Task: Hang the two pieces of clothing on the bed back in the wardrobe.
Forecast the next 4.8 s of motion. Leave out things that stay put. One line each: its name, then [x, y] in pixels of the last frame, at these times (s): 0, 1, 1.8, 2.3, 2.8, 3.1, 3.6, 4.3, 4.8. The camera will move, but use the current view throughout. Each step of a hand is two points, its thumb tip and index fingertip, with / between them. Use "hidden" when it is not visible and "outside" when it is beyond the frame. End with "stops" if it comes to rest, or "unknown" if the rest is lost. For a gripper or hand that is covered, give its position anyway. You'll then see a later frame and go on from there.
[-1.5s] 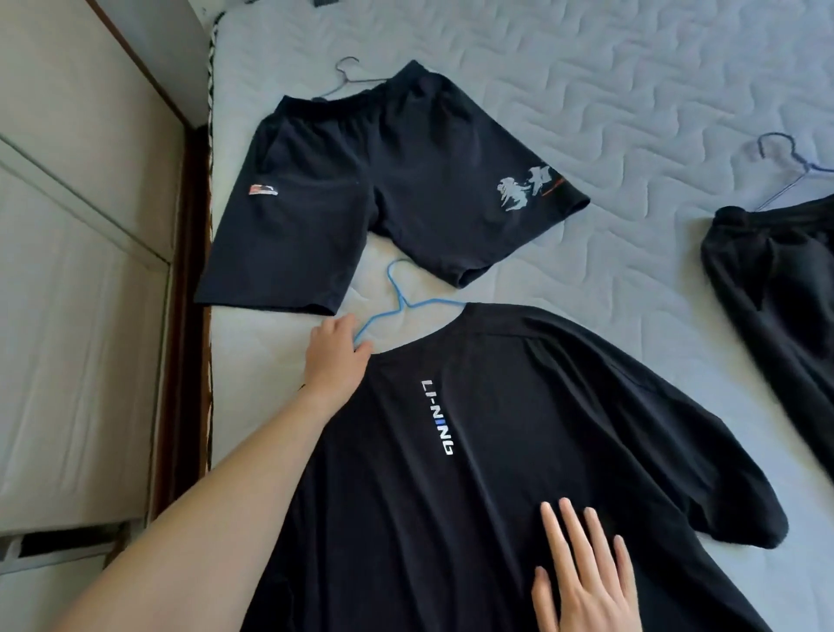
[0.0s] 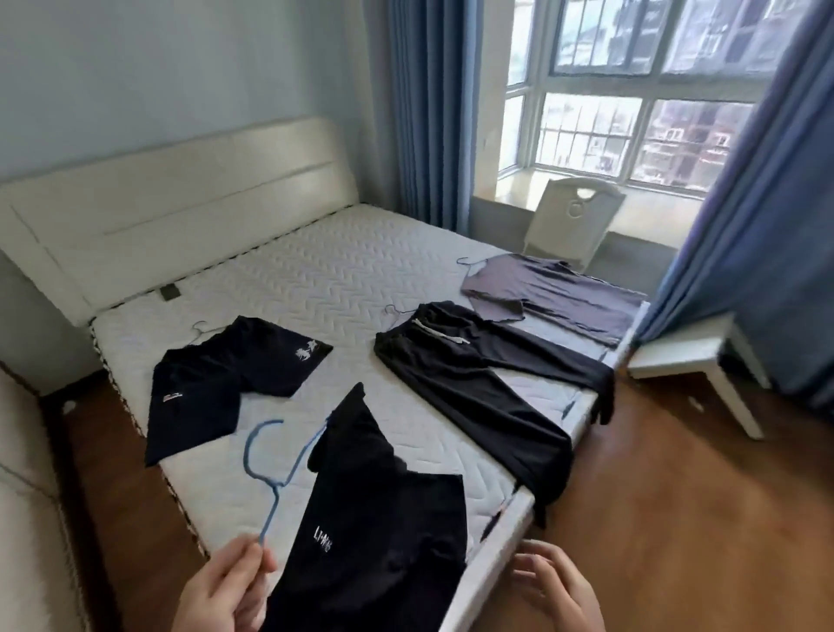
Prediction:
black Li-Ning T-shirt on blue hanger: [371, 541] [782, 485] [783, 275] [744, 256] [659, 250] [596, 241] [535, 297] [557, 273] [693, 242]
gray-purple T-shirt on blue hanger: [554, 295] [554, 295] [554, 295] [554, 295] [554, 295] [554, 295] [515, 302] [534, 275] [601, 249]
left hand: [293, 551]/[278, 570] [740, 435]/[755, 457] [744, 262]/[761, 266] [716, 251]/[729, 253] [647, 257]/[663, 242] [575, 242]/[583, 236] [507, 286]/[509, 282] [536, 277]/[543, 271] [682, 245]/[689, 240]
right hand: [534, 564]/[518, 558] outside outside [751, 242]/[745, 249] [620, 209]/[617, 211] [545, 221]/[542, 223] [475, 265]/[475, 263] [510, 244]/[510, 241] [635, 197]/[640, 200]

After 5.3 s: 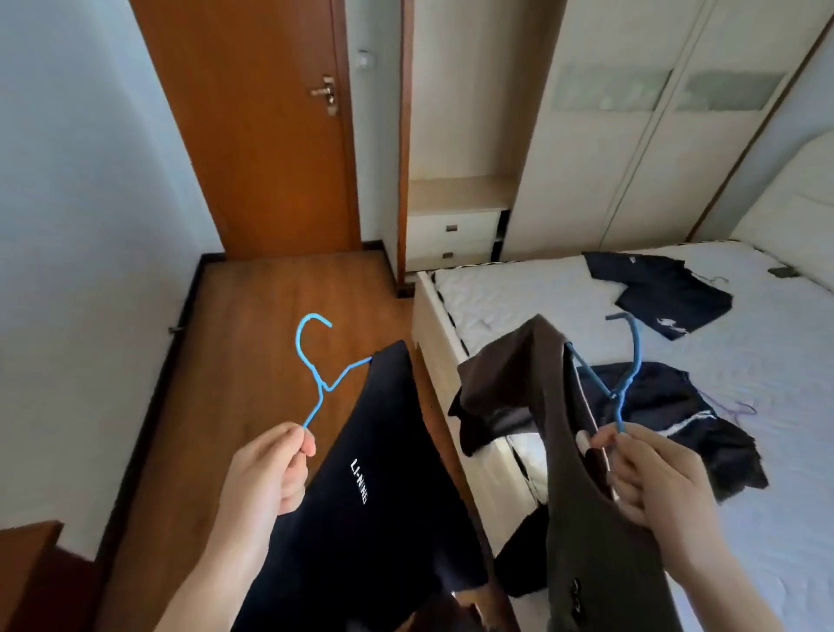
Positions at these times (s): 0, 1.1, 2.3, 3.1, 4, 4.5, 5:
black Li-Ning T-shirt on blue hanger: [371, 521] [204, 285] [385, 153] [475, 115] [512, 36] [520, 44] [517, 58]
gray-purple T-shirt on blue hanger: [586, 508] [340, 279] [425, 175] [498, 119] [531, 40] [536, 47] [530, 59]
left hand: [295, 432]/[305, 461] [193, 262]/[198, 268] [385, 132]/[382, 134] [468, 87]/[470, 87] outside outside outside
right hand: [618, 440]/[593, 455] [355, 225]/[347, 232] [440, 142]/[433, 140] [511, 88]/[504, 88] outside outside outside

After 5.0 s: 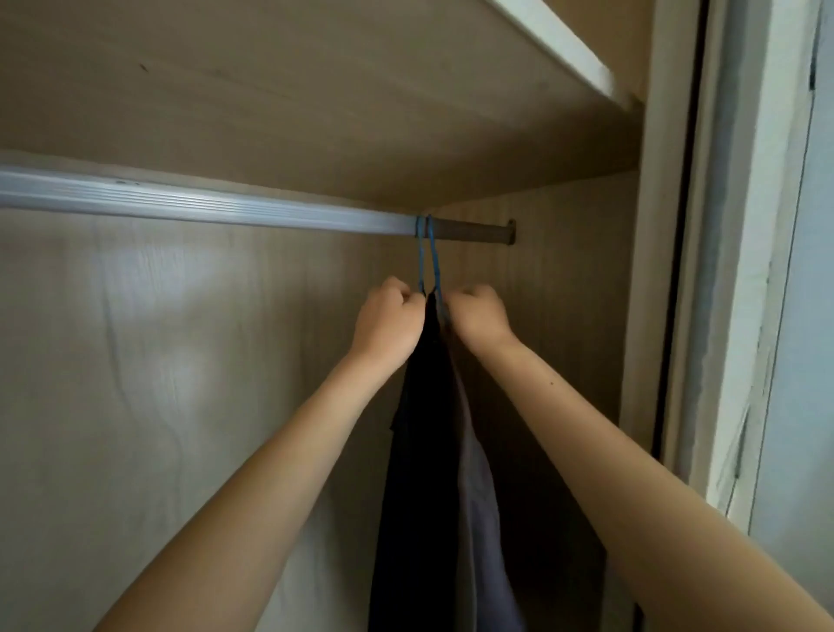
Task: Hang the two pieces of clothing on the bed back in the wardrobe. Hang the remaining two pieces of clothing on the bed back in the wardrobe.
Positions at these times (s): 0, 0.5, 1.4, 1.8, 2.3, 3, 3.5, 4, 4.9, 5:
black Li-Ning T-shirt on blue hanger: [417, 495] [453, 558] hidden hidden hidden hidden hidden hidden hidden hidden
gray-purple T-shirt on blue hanger: [480, 508] [506, 577] hidden hidden hidden hidden hidden hidden hidden hidden
left hand: [412, 294]/[413, 301] outside outside outside outside outside outside unknown
right hand: [450, 295]/[440, 308] outside unknown

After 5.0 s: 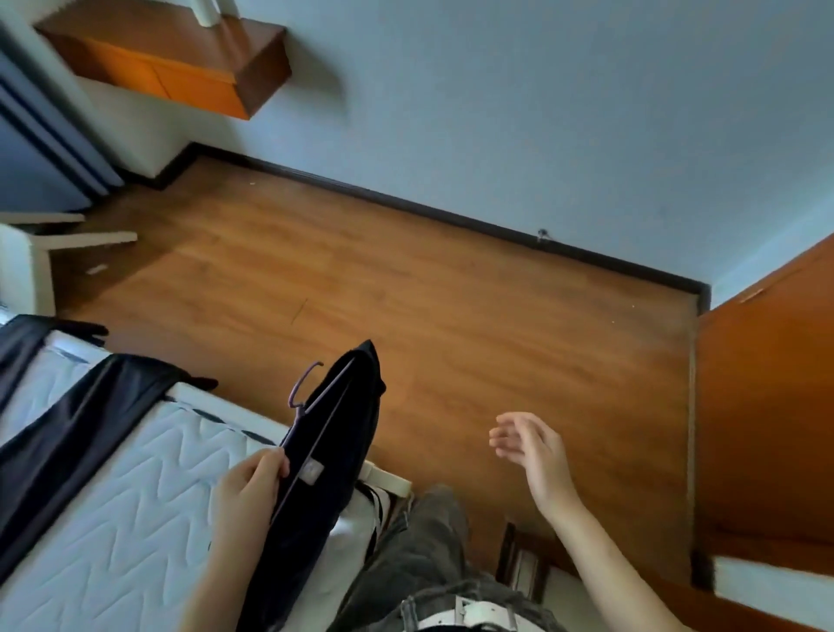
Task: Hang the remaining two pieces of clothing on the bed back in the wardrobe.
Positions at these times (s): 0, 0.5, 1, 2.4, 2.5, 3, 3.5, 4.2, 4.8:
navy shorts on purple hanger: [319, 476] [340, 327] [315, 194] [19, 262] [11, 271] [31, 335] [17, 456] [64, 457] [22, 327]
black drawstring pants on purple hanger: [72, 430] [72, 430] [72, 430] [72, 430] [72, 430] [72, 430] [72, 430] [7, 541] outside
left hand: [279, 462]/[280, 482] [318, 271]/[322, 293] [267, 136]/[280, 143] outside outside outside outside outside outside
right hand: [516, 420]/[496, 427] [481, 236]/[469, 247] [396, 114]/[389, 124] outside outside outside outside outside outside

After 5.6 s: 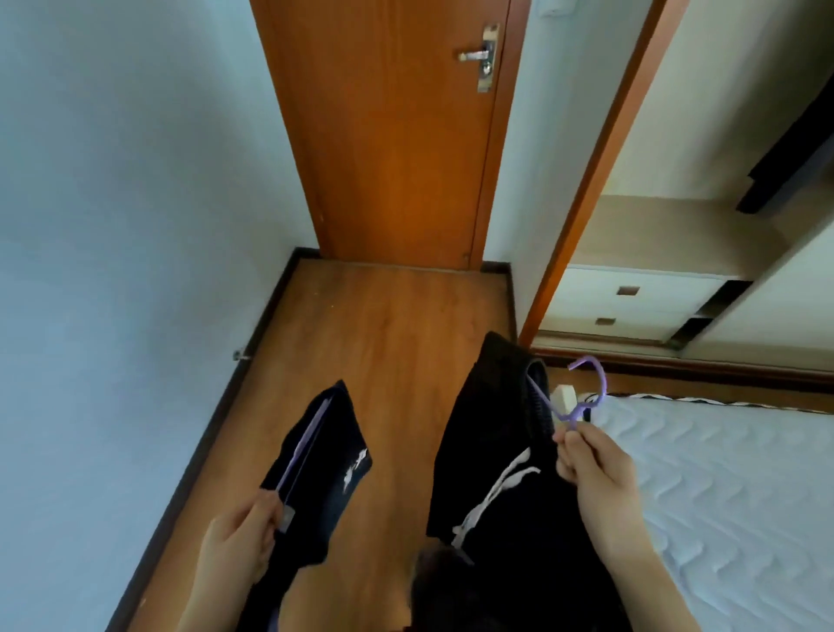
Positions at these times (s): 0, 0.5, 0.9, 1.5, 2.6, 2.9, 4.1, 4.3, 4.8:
navy shorts on purple hanger: [313, 489] [373, 286] [467, 194] [631, 175] outside outside outside outside outside
black drawstring pants on purple hanger: [515, 502] [521, 328] [574, 271] [691, 256] outside outside outside outside outside
left hand: [280, 494]/[280, 525] [374, 248]/[379, 257] [470, 182]/[465, 182] [629, 149]/[622, 148] outside outside outside outside outside
right hand: [571, 431]/[552, 443] [567, 269]/[557, 274] [627, 219]/[613, 217] [761, 185]/[745, 181] outside outside outside outside outside

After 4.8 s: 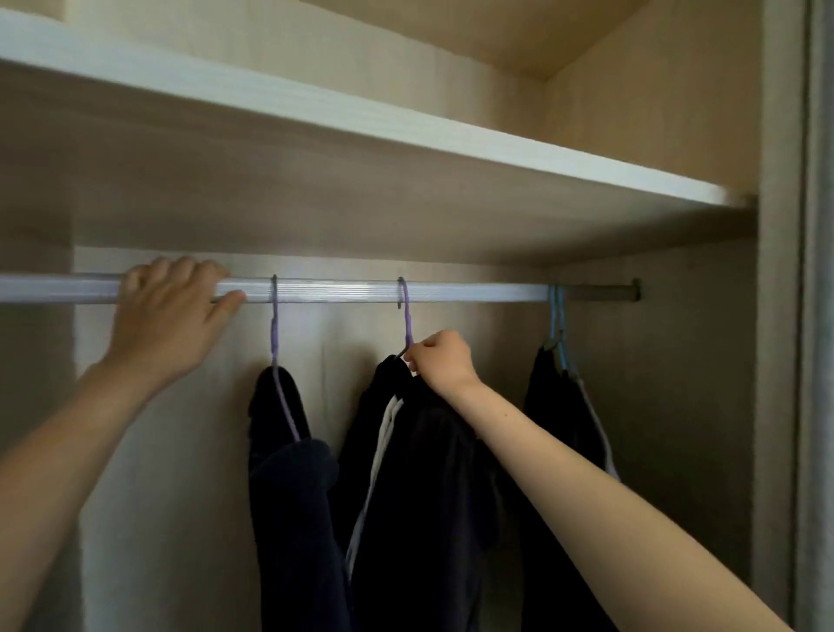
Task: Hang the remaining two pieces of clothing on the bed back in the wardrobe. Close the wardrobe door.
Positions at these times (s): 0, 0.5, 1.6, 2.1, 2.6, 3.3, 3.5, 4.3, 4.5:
black Li-Ning T-shirt on blue hanger: [558, 417] [557, 486] [547, 513] stops
gray-purple T-shirt on blue hanger: [599, 437] [599, 437] [578, 497] [625, 567] outside outside outside outside hidden
black drawstring pants on purple hanger: [417, 508] [455, 499] stops
white sliding wardrobe door: [818, 365] [818, 365] [818, 365] [818, 365] [818, 365] [818, 365] [818, 365] outside outside
left hand: [241, 297]/[212, 290] [224, 307]/[199, 297] [237, 293]/[209, 289] [230, 295]/[218, 279] outside outside outside outside outside
right hand: [416, 352]/[406, 365] [558, 355]/[563, 353] [568, 384]/[561, 383] [566, 366]/[565, 356] outside outside outside outside outside

